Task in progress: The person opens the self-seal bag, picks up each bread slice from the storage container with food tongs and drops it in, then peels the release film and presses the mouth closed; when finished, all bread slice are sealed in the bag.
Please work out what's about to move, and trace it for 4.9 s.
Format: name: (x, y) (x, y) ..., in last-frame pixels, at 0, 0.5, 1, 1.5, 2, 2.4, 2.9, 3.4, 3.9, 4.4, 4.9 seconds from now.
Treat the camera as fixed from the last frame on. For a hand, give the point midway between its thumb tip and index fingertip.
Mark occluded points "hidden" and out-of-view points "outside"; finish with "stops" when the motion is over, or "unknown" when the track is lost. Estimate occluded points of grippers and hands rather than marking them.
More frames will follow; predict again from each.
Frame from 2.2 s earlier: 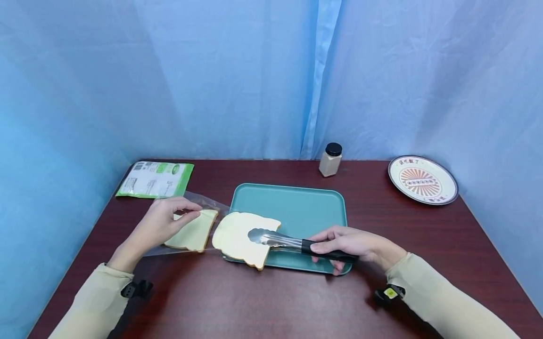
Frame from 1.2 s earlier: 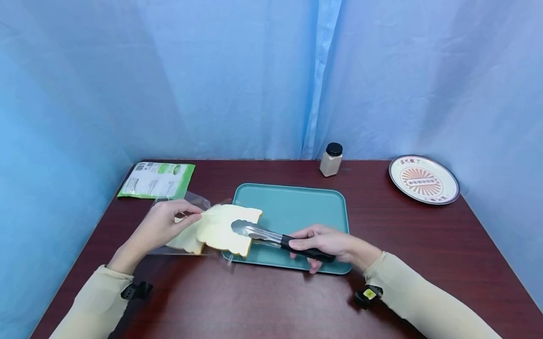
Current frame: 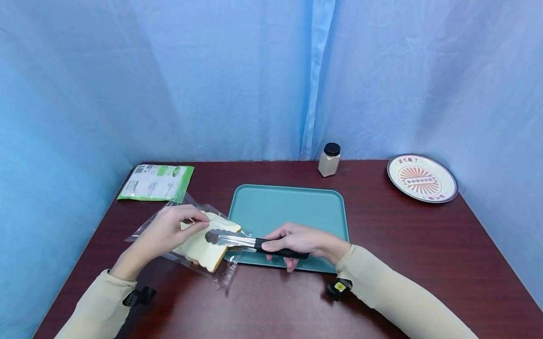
metal tongs with black handles: (256, 244) (250, 242) (250, 241) (247, 241) (245, 241) (253, 239) (295, 239) (373, 214) (405, 221) (403, 224) (400, 229)
white bread slice: (209, 240) (203, 236) (204, 240) (198, 243) stops
right hand: (264, 245) (258, 242) (258, 242) (256, 243) (254, 244) (262, 241) (304, 239) (379, 215) (407, 222) (407, 223) (406, 228)

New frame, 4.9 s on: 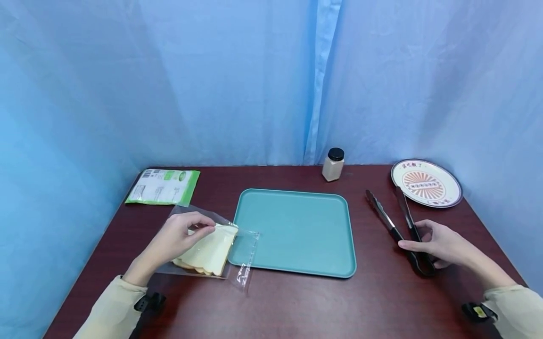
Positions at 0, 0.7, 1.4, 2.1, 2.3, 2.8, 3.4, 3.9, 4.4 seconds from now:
white bread slice: (208, 249) (208, 249) (208, 249) (208, 249) (208, 249) (208, 249) (219, 254) (265, 242) (297, 246)
white bread slice: (202, 255) (202, 255) (202, 255) (202, 255) (202, 255) (202, 255) (213, 268) (273, 251) (304, 251)
clear self-seal plastic bag: (204, 248) (205, 247) (204, 255) (205, 255) (205, 256) (206, 256) (215, 269) (268, 238) (299, 242)
left hand: (220, 229) (221, 228) (228, 218) (238, 222) (237, 225) (236, 228) (231, 221) (249, 212) (268, 225)
right hand: (411, 232) (410, 232) (367, 227) (263, 295) (247, 306) (238, 294) (267, 266) (333, 213) (353, 192)

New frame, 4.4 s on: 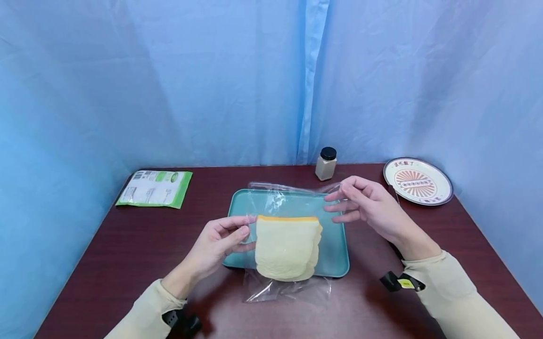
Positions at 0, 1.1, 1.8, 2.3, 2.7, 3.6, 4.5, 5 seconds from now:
white bread slice: (287, 247) (295, 250) (295, 254) (294, 253) (294, 252) (294, 252) (297, 256) (297, 256)
white bread slice: (292, 251) (306, 262) (304, 261) (304, 260) (304, 259) (301, 258) hidden hidden
clear self-seal plastic bag: (289, 242) (306, 252) (301, 250) stops
left hand: (258, 225) (271, 204) (267, 210) (265, 210) (266, 211) (267, 212) (270, 214) (270, 215)
right hand: (343, 192) (340, 190) (346, 190) (347, 187) (353, 187) (350, 194) stops

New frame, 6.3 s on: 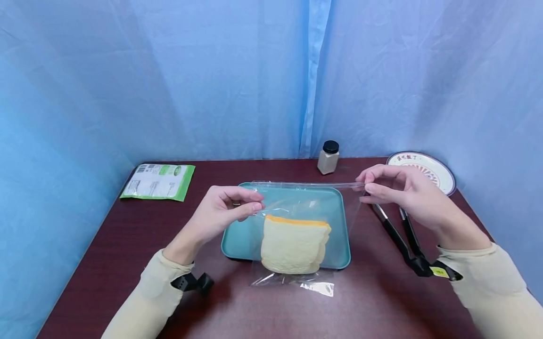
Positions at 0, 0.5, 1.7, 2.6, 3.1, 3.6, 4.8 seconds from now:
thin release film strip: (309, 185) (309, 184) (318, 186) (302, 184) (295, 186) (293, 182) (304, 175)
left hand: (266, 204) (266, 198) (269, 199) (270, 199) (273, 200) stops
right hand: (366, 186) (362, 187) (363, 170) (332, 191) (323, 196) (316, 195) (342, 163)

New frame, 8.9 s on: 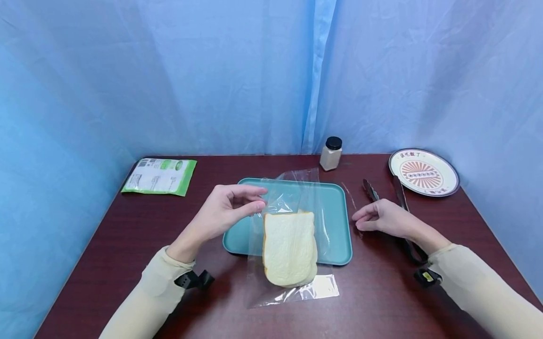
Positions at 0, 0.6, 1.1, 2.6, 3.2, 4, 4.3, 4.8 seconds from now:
thin release film strip: (355, 208) (359, 219) stops
left hand: (270, 200) (270, 200) (273, 200) (253, 193) stops
right hand: (358, 222) (369, 193) (326, 184) (336, 188) (337, 182) (337, 184) (340, 186) (343, 186)

